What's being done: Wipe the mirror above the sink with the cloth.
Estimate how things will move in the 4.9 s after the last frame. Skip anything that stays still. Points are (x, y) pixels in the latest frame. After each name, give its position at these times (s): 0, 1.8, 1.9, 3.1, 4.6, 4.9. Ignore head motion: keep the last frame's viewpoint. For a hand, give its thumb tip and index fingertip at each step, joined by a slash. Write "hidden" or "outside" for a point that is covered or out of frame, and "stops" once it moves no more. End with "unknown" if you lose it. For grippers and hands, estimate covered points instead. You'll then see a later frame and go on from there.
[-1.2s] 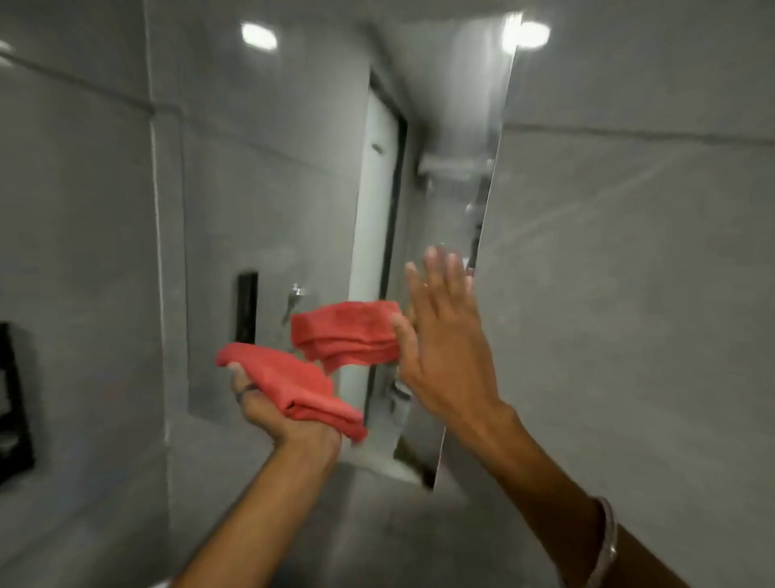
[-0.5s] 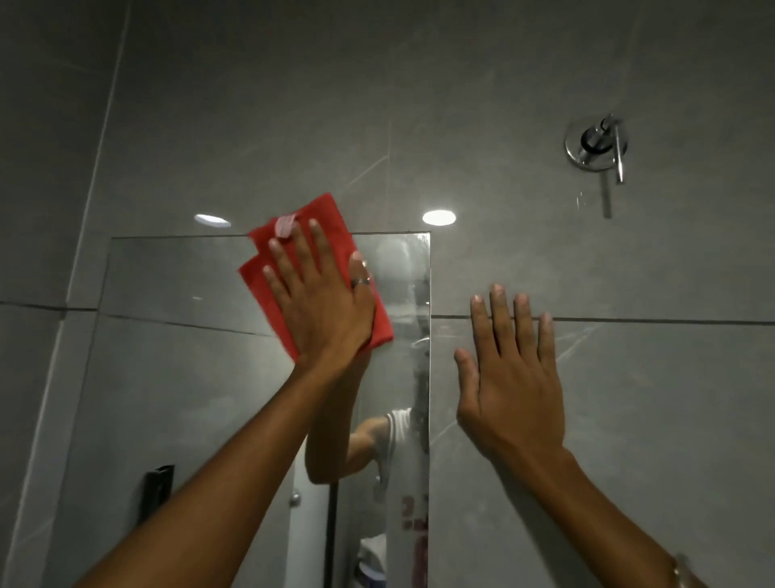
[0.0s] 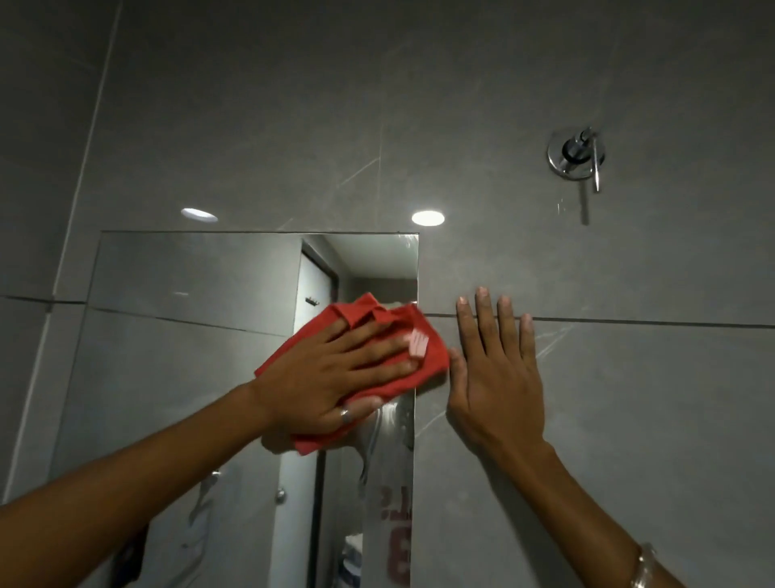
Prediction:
red cloth: (357, 364) hidden outside (129, 286) outside outside
right hand: (455, 348)/(472, 297) (465, 538)/(475, 474) (469, 547)/(477, 481) (395, 385)/(430, 330) (418, 587)/(440, 505) outside/(455, 519)

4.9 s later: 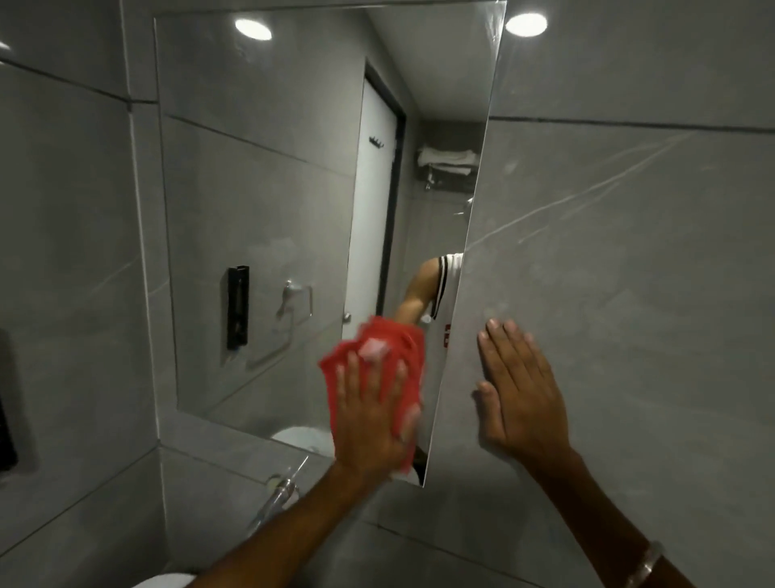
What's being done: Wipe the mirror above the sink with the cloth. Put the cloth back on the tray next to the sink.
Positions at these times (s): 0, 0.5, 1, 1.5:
red cloth: (374, 390) (420, 179) (433, 246) (398, 526)
left hand: (411, 401)/(393, 353) (473, 174)/(448, 107) (472, 249)/(462, 193) (408, 560)/(433, 494)
right hand: (482, 372)/(492, 324) (507, 237)/(536, 176) (526, 308)/(560, 260) (459, 586)/(459, 563)

